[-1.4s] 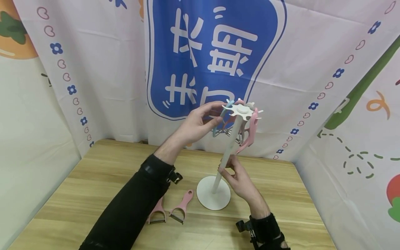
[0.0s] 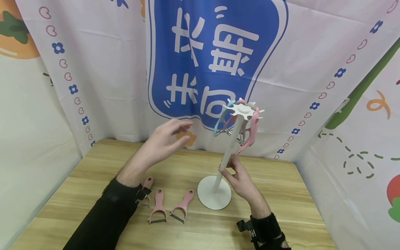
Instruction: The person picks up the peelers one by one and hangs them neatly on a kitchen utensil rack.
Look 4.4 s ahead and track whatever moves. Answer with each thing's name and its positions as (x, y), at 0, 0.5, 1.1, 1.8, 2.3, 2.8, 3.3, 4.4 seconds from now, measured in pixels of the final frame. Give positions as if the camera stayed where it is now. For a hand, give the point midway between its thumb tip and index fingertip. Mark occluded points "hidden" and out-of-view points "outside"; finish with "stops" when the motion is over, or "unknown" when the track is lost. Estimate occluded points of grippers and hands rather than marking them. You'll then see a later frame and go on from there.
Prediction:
left hand: (186, 132) (173, 140) (161, 152) (152, 168) (148, 174) (144, 182) (144, 186) (139, 182)

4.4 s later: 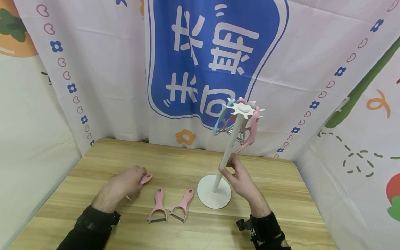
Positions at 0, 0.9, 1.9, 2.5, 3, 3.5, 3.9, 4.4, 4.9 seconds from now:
pink peeler: (142, 183) (150, 163) (157, 155) (166, 150) (175, 144) (183, 138) (193, 130) (202, 123) (211, 118)
left hand: (138, 181) (147, 162) (153, 153) (163, 148) (170, 143) (179, 136) (189, 128) (197, 122) (204, 117)

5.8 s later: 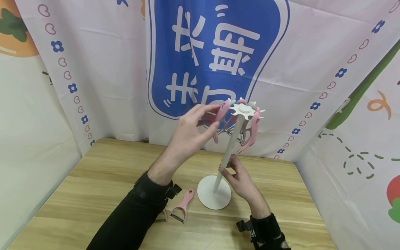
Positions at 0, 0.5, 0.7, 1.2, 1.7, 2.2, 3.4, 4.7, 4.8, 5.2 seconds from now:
pink peeler: (163, 215) (163, 215) (163, 215) (163, 215) (163, 215) (163, 215) (163, 215) (159, 207) stops
left hand: (213, 116) (215, 118) (215, 119) (209, 122) (198, 132) (188, 141) (173, 169) (154, 195) (155, 195) (155, 198)

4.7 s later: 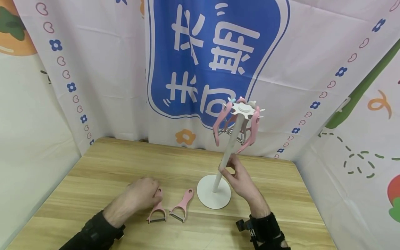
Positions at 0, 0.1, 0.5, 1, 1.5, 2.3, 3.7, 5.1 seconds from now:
pink peeler: (158, 207) (158, 207) (158, 207) (152, 204) (153, 199) (159, 184) (174, 166) (198, 149)
left hand: (154, 194) (154, 195) (154, 198) (152, 197) (153, 195) (160, 180) (172, 164) (196, 145)

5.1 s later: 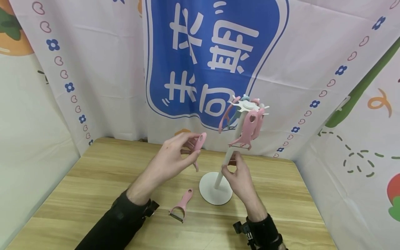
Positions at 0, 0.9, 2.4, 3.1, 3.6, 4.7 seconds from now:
pink peeler: (197, 149) (215, 135) (235, 124) stops
left hand: (195, 145) (211, 131) (231, 121) (226, 124) (215, 132) (200, 159)

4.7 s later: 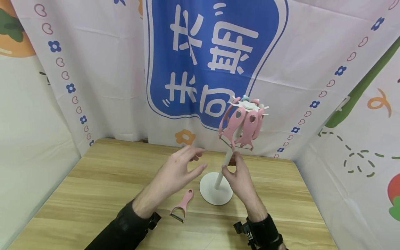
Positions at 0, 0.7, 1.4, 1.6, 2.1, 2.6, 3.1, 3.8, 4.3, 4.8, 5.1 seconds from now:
pink peeler: (182, 206) (182, 206) (182, 206) (182, 212) (184, 205) (185, 204) (186, 198) (188, 185) (191, 172) (195, 159) (196, 155)
left hand: (200, 159) (198, 177) (190, 189) (188, 192) (184, 195) (183, 194) (185, 193) (186, 180) (189, 169) (192, 156) (193, 152)

